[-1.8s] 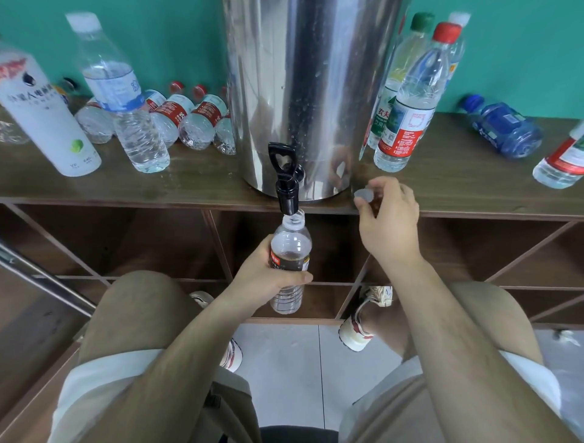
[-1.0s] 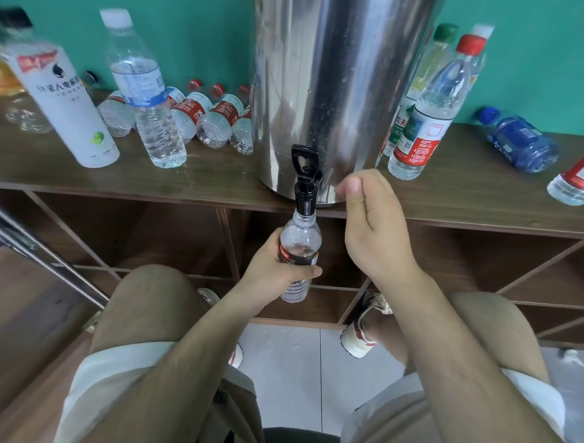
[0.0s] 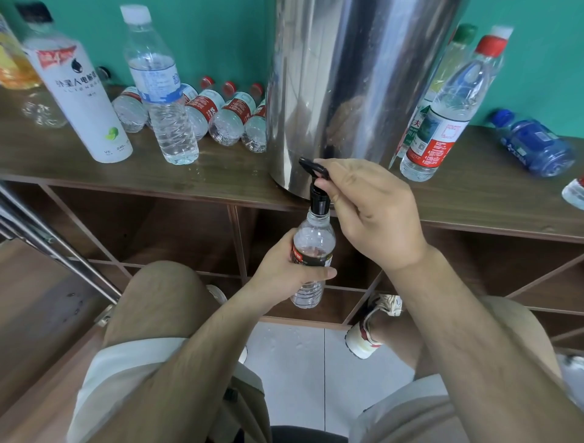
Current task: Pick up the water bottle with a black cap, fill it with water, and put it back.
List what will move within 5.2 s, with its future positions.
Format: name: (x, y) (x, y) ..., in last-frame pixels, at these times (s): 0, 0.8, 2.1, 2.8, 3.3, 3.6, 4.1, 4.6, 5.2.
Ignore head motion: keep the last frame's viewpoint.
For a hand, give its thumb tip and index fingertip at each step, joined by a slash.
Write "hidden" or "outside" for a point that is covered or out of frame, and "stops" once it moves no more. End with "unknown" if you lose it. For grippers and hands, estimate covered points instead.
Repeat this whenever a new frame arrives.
black dispenser tap lever: (315, 170) (312, 196) (320, 189) (329, 197) stops
left hand: (334, 274)/(319, 236) (335, 274)/(320, 235) (329, 272)/(320, 251) (327, 275)/(315, 234) (326, 280)/(315, 240) stops
right hand: (331, 176)/(330, 157) (345, 213)/(319, 210) (310, 204)/(316, 201) (303, 249)/(310, 222) (303, 253)/(305, 231) (305, 253)/(306, 233) (305, 252)/(305, 232) (304, 255)/(303, 237) (303, 257)/(301, 238)

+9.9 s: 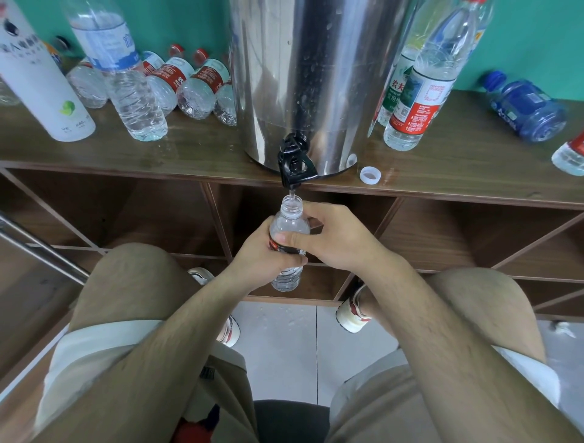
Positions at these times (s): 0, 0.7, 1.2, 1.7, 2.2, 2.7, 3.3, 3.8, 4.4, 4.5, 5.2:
right hand: (279, 234)/(279, 218) (280, 234)/(279, 218) (280, 234)/(278, 217) (279, 235)/(279, 220) (279, 235)/(278, 219) (278, 234)/(278, 218) (279, 234)/(279, 218) (279, 234)/(279, 219) (278, 231)/(278, 219) (278, 230)/(278, 217) (300, 214)/(310, 183)

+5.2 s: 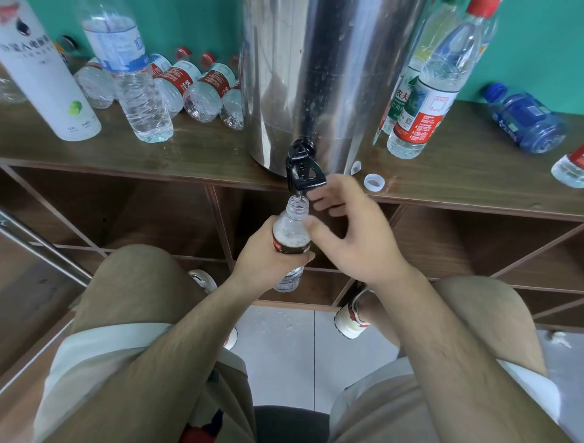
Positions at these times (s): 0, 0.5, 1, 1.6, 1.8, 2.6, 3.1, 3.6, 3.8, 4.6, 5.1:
white bottle cap: (374, 183) hidden hidden hidden hidden hidden hidden (376, 183) (344, 199) (314, 222) (318, 226)
black dispenser tap lever: (308, 174) (306, 175) (307, 175) (307, 174) (307, 173) (308, 167) (295, 132) stops
left hand: (310, 257)/(295, 223) (313, 255)/(295, 224) (313, 255)/(294, 224) (312, 255)/(293, 224) (311, 254)/(292, 223) (312, 254)/(292, 223) (310, 252)/(291, 223) (310, 253)/(291, 224) (310, 253)/(292, 223) (300, 265)/(290, 234) (307, 268)/(296, 240)
right hand: (306, 220)/(316, 189) (328, 183)/(316, 170) (321, 185)/(313, 166) (323, 182)/(313, 167) (323, 182)/(314, 167) (329, 171)/(316, 159) (334, 176)/(329, 162) (369, 182)/(378, 167) (335, 206)/(343, 179) (319, 230)/(305, 212) (319, 231)/(317, 223)

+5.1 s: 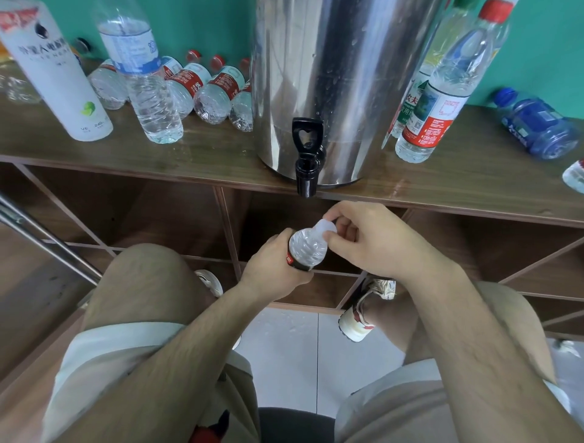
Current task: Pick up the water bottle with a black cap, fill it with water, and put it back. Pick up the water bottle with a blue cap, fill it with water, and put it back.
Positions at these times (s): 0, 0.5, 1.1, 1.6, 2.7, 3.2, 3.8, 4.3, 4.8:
clear bottle with black label: (301, 254) (303, 258) (312, 260) (358, 254) (501, 105) (487, 86) stops
white bottle cap: (325, 229) (327, 232) (362, 221) (402, 208) (548, 28) (531, 12) stops
blue plastic bottle: (538, 126) (538, 126) (538, 126) (538, 126) (538, 126) (538, 126) (535, 110) (523, 179) (401, 238)
blue bottle cap: (505, 98) (505, 98) (505, 98) (505, 98) (505, 98) (505, 98) (508, 94) (519, 138) (456, 167)
left hand: (313, 271)/(303, 242) (315, 276)/(304, 251) (323, 278)/(311, 252) (394, 276)/(369, 232) (471, 145)/(507, 65) (480, 153)/(519, 99) (485, 140)/(534, 93) (517, 173)/(541, 140) (457, 252)/(437, 198)
right hand: (326, 234)/(324, 226) (317, 230)/(335, 236) (341, 214)/(349, 246) (372, 195)/(410, 214) (489, 116)/(556, 50) (505, 151)/(536, 96) (529, 138)/(534, 113) (523, 189)/(572, 171) (472, 246)/(487, 217)

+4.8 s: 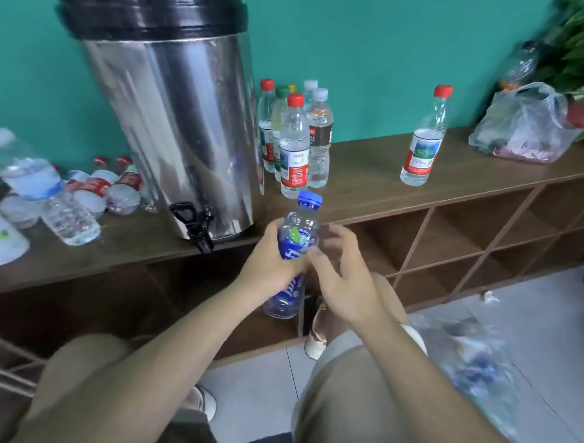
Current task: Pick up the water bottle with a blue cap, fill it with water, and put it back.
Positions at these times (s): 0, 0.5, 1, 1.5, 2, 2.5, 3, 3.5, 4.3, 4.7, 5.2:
black dispenser tap lever: (184, 214) (184, 214) (184, 214) (184, 214) (184, 214) (184, 214) (188, 222) (197, 240) stops
blue plastic bottle: (291, 258) (237, 303) (213, 319) (227, 306) (228, 293) (226, 286) (226, 283) (224, 286) (219, 285) stops
blue bottle cap: (310, 198) (275, 228) (238, 259) (281, 208) (270, 221) (239, 225) stops
left hand: (317, 257)/(298, 224) (245, 314)/(225, 277) (233, 308)/(237, 288) (239, 304)/(240, 281) (238, 302)/(227, 266) (237, 298)/(223, 261) (232, 294)/(220, 257) (228, 293)/(222, 258) (228, 291)/(220, 253) stops
right hand: (312, 251)/(325, 228) (248, 245)/(256, 274) (230, 248)/(233, 256) (267, 213)/(276, 205) (262, 223)/(274, 215) (209, 211)/(211, 185) (185, 228)/(176, 227) (198, 255)/(209, 215) (196, 256)/(205, 224) stops

